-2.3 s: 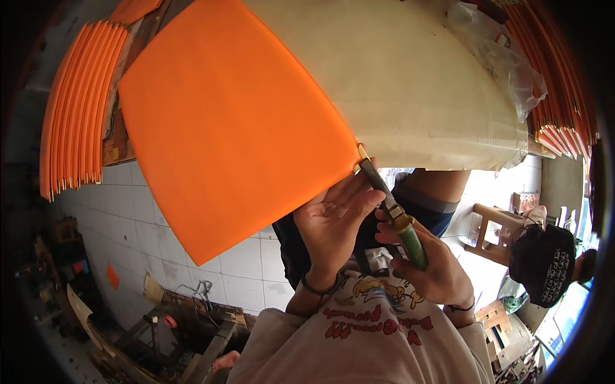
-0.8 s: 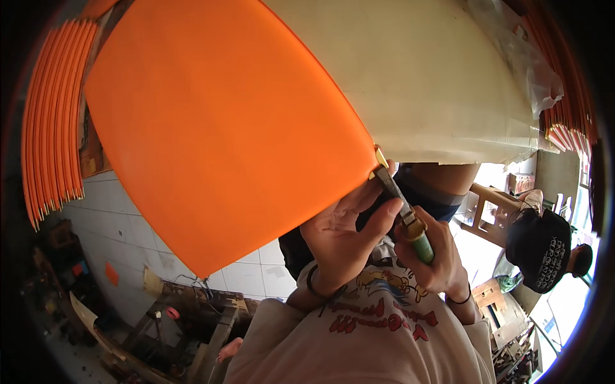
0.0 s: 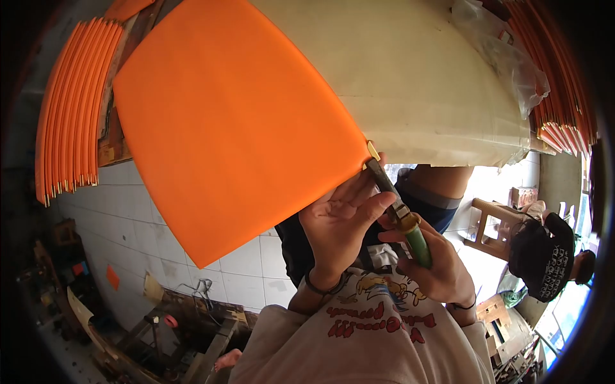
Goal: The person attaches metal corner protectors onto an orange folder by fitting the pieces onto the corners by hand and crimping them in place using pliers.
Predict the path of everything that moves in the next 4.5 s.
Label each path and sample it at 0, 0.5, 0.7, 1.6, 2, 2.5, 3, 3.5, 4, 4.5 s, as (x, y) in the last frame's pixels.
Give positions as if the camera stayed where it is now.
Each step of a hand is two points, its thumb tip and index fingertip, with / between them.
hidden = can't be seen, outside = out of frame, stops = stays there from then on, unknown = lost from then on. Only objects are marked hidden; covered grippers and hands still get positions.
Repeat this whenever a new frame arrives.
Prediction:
orange folder: (231, 130) (235, 129) (234, 129) (232, 134) (228, 130) (223, 129) (225, 128) (228, 129) (228, 119) (216, 108)
green-handled pliers: (403, 214) (401, 217) (403, 218) (396, 211) (391, 210) (394, 212) (395, 213) (392, 210) (388, 212) (379, 212)
gold metal corner protector: (373, 155) (376, 158) (377, 159) (368, 152) (363, 151) (365, 151) (368, 152) (365, 152) (365, 154) (356, 154)
left hand: (386, 198)/(361, 151) (387, 203)/(360, 152) (387, 200)/(361, 154) (379, 194)/(353, 151) (380, 195)/(354, 150) (381, 196)/(355, 150) (377, 197)/(353, 150) (377, 193)/(352, 149) (355, 178)/(350, 145) (277, 223)/(308, 186)
right hand: (406, 265)/(384, 236) (407, 266)/(388, 236) (403, 255)/(399, 229) (390, 240)/(396, 226) (403, 257)/(387, 238) (406, 258)/(383, 237) (404, 249)/(394, 227) (389, 241)/(393, 212) (395, 254)/(380, 231) (385, 234)/(373, 226)

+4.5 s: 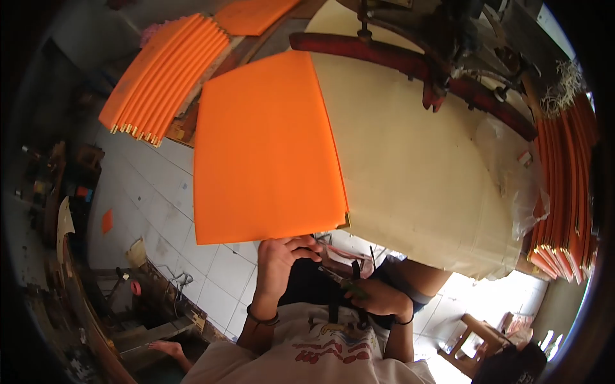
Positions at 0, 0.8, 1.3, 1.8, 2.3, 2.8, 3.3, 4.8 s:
orange folder: (269, 152) (267, 166) (294, 147) (279, 154) (269, 140) (276, 138) (293, 139) (304, 135)
green-handled pliers: (357, 282) (355, 276) (349, 272) (344, 270) stops
gold metal corner protector: (345, 223) (293, 279) (253, 251) (259, 241) (235, 222) stops
left hand: (271, 240)/(304, 231) (220, 245)/(228, 223) (213, 173)/(229, 167) (271, 237)/(239, 200) (246, 225)/(222, 211) (245, 230)/(229, 217) stops
right hand: (354, 301)/(347, 291) (351, 287)/(350, 278) (342, 278)/(340, 272) (342, 282)/(342, 277) (335, 279)/(338, 277) (339, 280)/(340, 275) (341, 278)/(335, 272) (345, 280)/(342, 273)

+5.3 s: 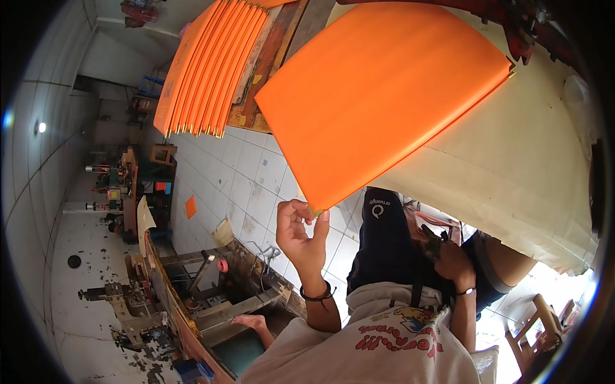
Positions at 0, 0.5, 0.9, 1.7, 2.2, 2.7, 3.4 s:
orange folder: (381, 100) (380, 100) (380, 99) (380, 100) (379, 101) (379, 101) (368, 101)
left hand: (326, 211)/(306, 205) (319, 210)/(310, 210) (319, 209)/(309, 209) (327, 217)/(313, 209) (320, 203)/(310, 206) (323, 192)/(310, 209) (342, 203)/(326, 197)

